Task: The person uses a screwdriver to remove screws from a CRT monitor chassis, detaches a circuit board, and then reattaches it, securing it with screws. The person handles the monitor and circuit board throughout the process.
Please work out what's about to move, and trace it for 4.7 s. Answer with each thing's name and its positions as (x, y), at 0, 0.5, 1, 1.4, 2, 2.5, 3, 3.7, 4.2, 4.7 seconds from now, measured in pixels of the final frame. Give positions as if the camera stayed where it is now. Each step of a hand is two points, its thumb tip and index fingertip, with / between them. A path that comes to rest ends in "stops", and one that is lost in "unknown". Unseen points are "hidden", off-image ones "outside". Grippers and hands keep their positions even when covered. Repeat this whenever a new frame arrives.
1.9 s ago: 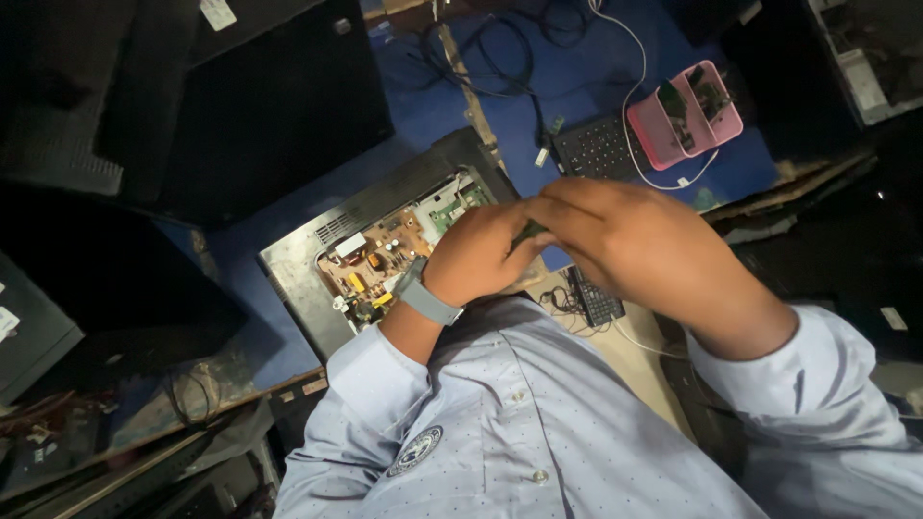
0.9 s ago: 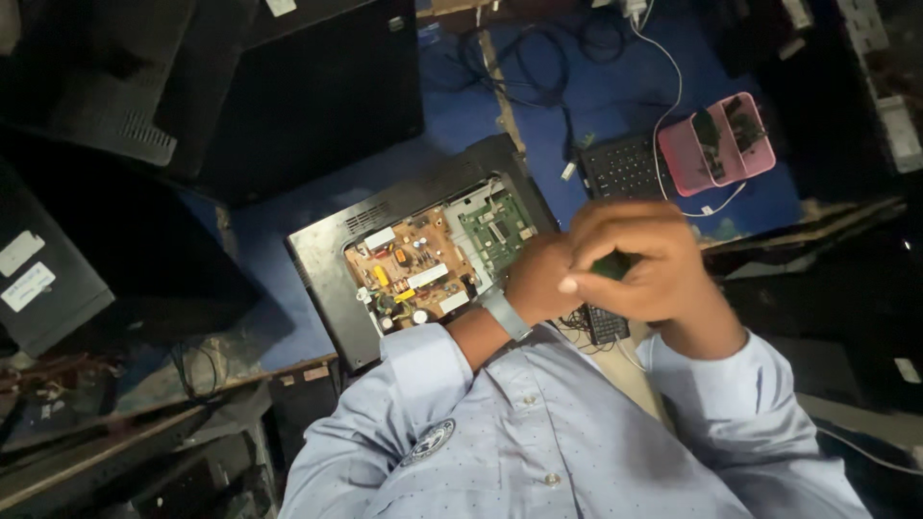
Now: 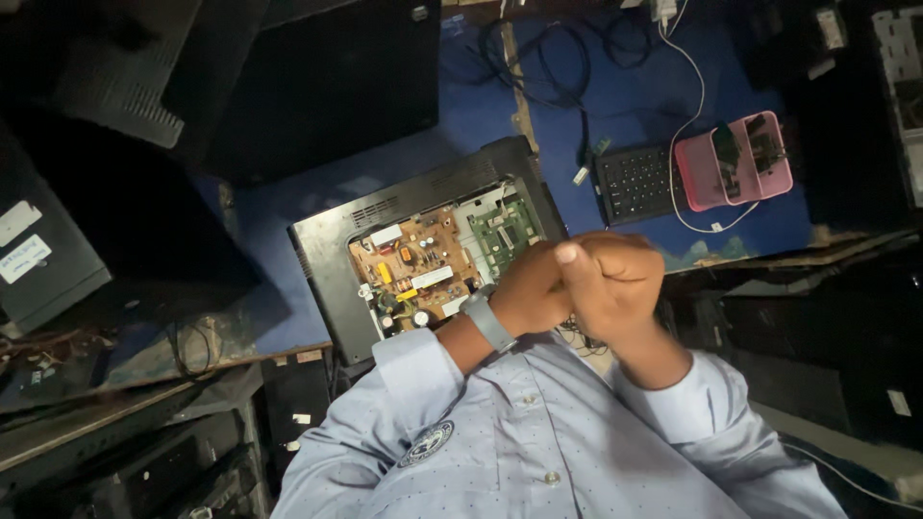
green-handled screwdriver: (615, 273) (618, 272) (668, 226) (571, 238) hidden hidden (597, 181) (639, 162) (556, 166) (546, 166)
left hand: (591, 282)/(596, 265) (432, 296)/(428, 267) (362, 285)/(333, 265) (361, 273)/(336, 256) (364, 267)/(341, 251) (379, 270)/(355, 249) (391, 258)/(358, 236) (515, 236)/(490, 200) (507, 230)/(484, 201) (507, 231)/(483, 201)
right hand: (562, 244)/(587, 287) (600, 273)/(626, 258) (694, 274)/(696, 247) (574, 253)/(576, 247) (563, 245)/(561, 242) (566, 232)/(543, 241) (608, 210)/(613, 197) (648, 165)/(670, 125) (550, 185)/(555, 145) (546, 181)/(543, 149)

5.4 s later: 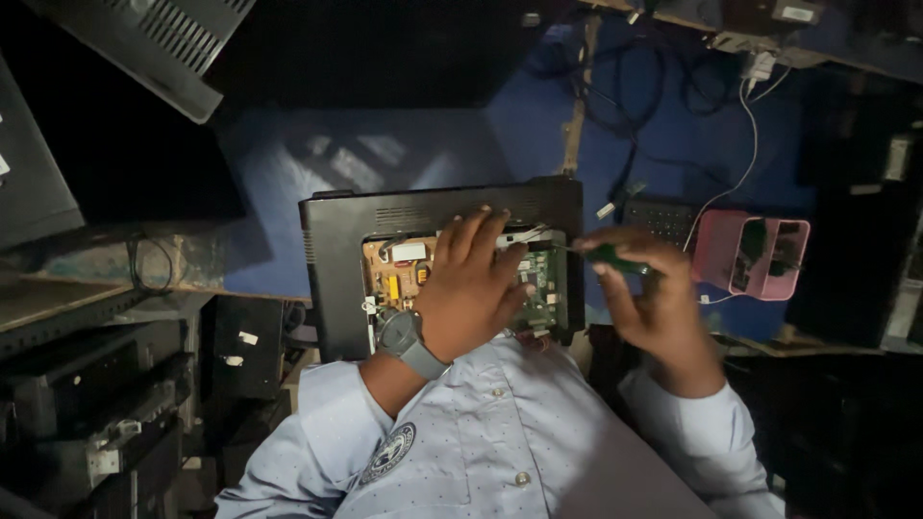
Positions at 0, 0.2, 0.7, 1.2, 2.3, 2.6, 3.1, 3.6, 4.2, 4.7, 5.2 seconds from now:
green-handled screwdriver: (603, 255) (618, 269) (619, 310) (619, 265) hidden hidden hidden hidden hidden hidden (606, 290)
left hand: (525, 290)/(520, 249) (523, 292)/(521, 251) (518, 292)/(518, 250) (561, 289)/(566, 244) (604, 273)/(609, 242) (601, 269)/(603, 246) (594, 257)/(582, 233) (586, 253)/(571, 230) (589, 259)/(584, 236) (597, 277)/(601, 247) (598, 290)/(599, 260)
right hand: (597, 269)/(624, 245) (591, 271)/(624, 262) (594, 317)/(596, 318) (629, 278)/(612, 265) (646, 324)/(618, 278) (631, 305)/(624, 285) (605, 297)/(612, 280) (588, 305)/(616, 264) (606, 288)/(634, 268) (621, 310)/(630, 276) (654, 329)/(635, 288)

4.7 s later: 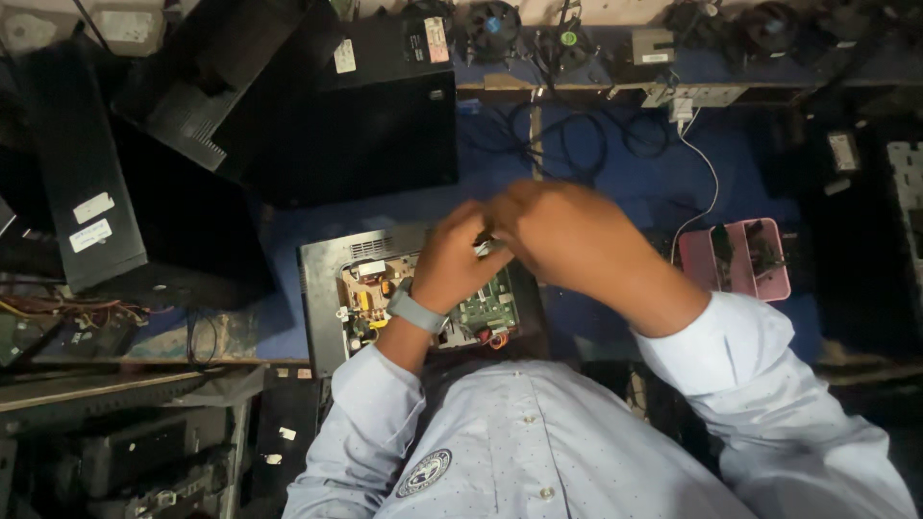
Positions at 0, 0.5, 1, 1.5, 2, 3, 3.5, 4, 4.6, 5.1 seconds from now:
green-handled screwdriver: hidden (495, 236) (499, 237) (502, 240) (497, 236) (462, 284) (337, 305) (367, 304) (332, 319) (298, 314)
small metal screw: hidden hidden hidden hidden hidden (514, 296) (597, 287) hidden hidden hidden
left hand: (509, 247)/(504, 223) (509, 254)/(504, 231) (509, 260)/(509, 228) (514, 261)/(511, 234) (508, 253)/(505, 230) (498, 292)/(489, 264) (351, 301)/(340, 286) (380, 306)/(373, 289) (341, 321)/(338, 303) (294, 314)/(305, 299)
right hand: (505, 243)/(503, 217) (515, 237)/(484, 205) (511, 249)/(487, 206) (522, 248)/(490, 209) (543, 232)/(523, 195) (523, 303)/(513, 294) (615, 302)/(602, 288) (555, 365)/(552, 351) (499, 351)/(500, 335) (551, 290)/(547, 285)

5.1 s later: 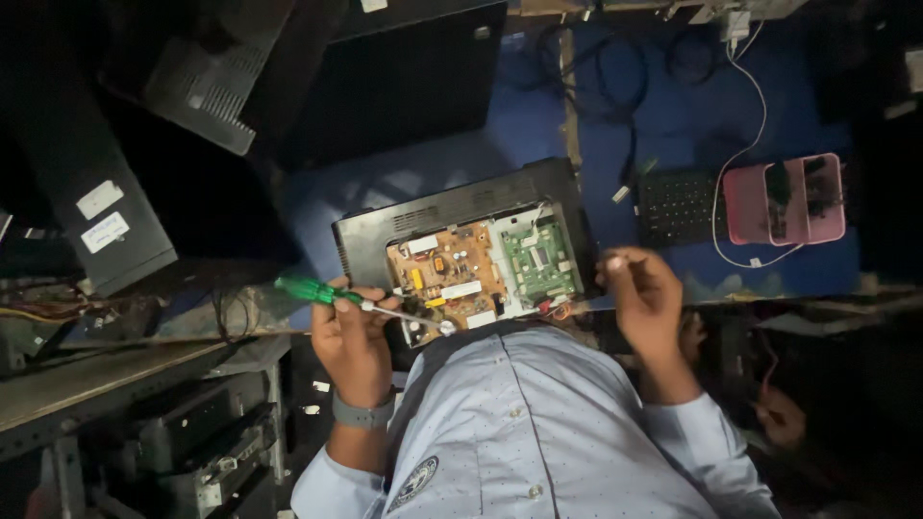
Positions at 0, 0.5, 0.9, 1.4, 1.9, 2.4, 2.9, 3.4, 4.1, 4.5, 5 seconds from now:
green-handled screwdriver: (343, 300) (346, 290) (342, 295) (347, 292) (349, 287) (347, 284) (343, 289) (359, 304) (348, 291) (342, 293) (325, 292)
left hand: (340, 302)/(347, 282) (332, 288)/(351, 270) (325, 291)/(350, 276) (331, 287)/(355, 276) (332, 281)/(358, 270) (332, 280)/(355, 268) (327, 286)/(350, 268) (345, 300)/(365, 284) (333, 287)/(356, 270) (328, 291)/(346, 272) (309, 293)/(331, 277)
right hand: (613, 262)/(608, 256) (592, 243)/(590, 239) (574, 256)/(575, 252) (574, 252)/(574, 245) (571, 248)/(576, 240) (565, 238)/(569, 230) (562, 239)/(567, 233) (575, 253)/(579, 247) (615, 253)/(616, 249) (620, 243)/(624, 237) (705, 238)/(704, 234)

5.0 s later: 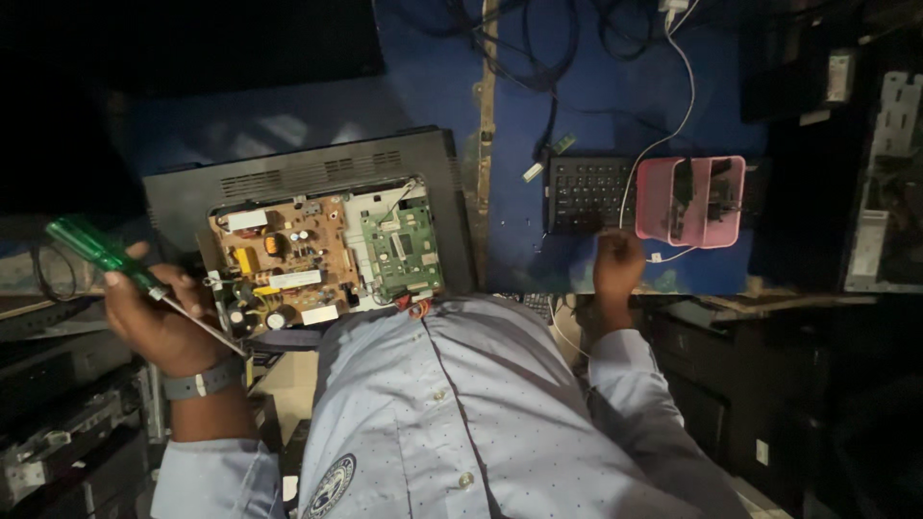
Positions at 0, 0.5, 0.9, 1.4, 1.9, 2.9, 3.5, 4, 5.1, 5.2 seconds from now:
green-handled screwdriver: (133, 274) (128, 280) (135, 292) (101, 323) (246, 357) (254, 379) (199, 366) (212, 270) (335, 201) (333, 203)
small metal screw: hidden hidden hidden (519, 229) (430, 325) (423, 287) (360, 270) (344, 257) hidden hidden
left hand: (104, 278)/(146, 254) (95, 286)/(137, 261) (98, 294)/(135, 268) (81, 334)/(105, 300) (244, 374)/(250, 332) (278, 399)/(295, 349) (225, 362)/(217, 337) (267, 288)/(233, 259) (355, 230)/(324, 203) (352, 232)/(318, 202)
right hand: (605, 229)/(605, 224) (497, 238)/(508, 232) (498, 239)/(502, 237) (525, 229)/(527, 221) (454, 322)/(447, 311) (436, 282)/(429, 269) (377, 272)/(371, 258) (358, 260)/(348, 247) (374, 240)/(348, 220) (371, 242)/(345, 219)

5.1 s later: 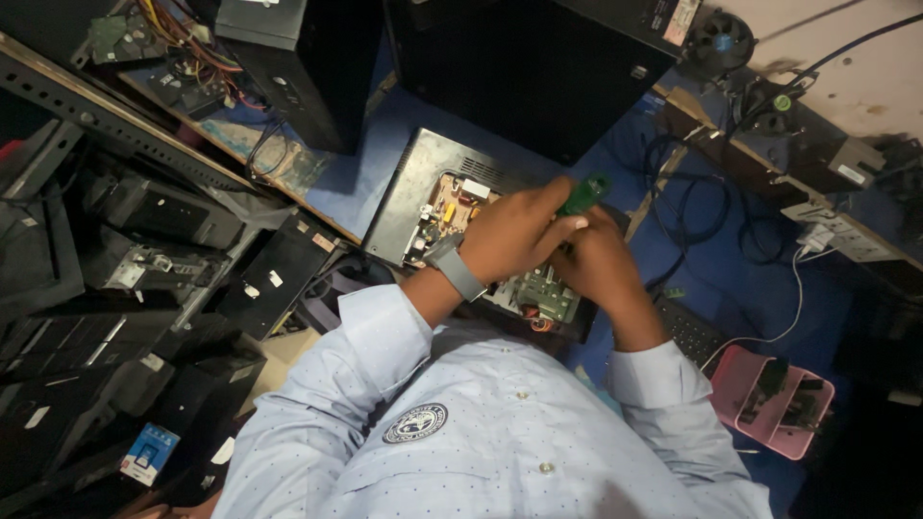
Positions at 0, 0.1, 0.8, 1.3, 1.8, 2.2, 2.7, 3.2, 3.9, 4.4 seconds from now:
green-handled screwdriver: (580, 200) (580, 200) (579, 203) (578, 198) (588, 210) (587, 214) (589, 208) (599, 227) (585, 218) (584, 220)
left hand: (583, 223)/(565, 200) (583, 222)/(566, 197) (573, 222)/(575, 195) (552, 223)/(576, 188) (580, 242)/(580, 200) (569, 234)/(585, 191) (570, 238)/(577, 185) (580, 243)/(581, 218) (579, 239)/(572, 179) (574, 240)/(577, 182)
right hand: (552, 253)/(547, 229) (549, 252)/(546, 226) (547, 255)/(551, 235) (604, 223)/(618, 165) (562, 208)/(608, 200) (575, 226)/(594, 188) (588, 229)/(606, 180) (558, 218)/(607, 205) (589, 241)/(601, 192) (568, 240)/(596, 200)

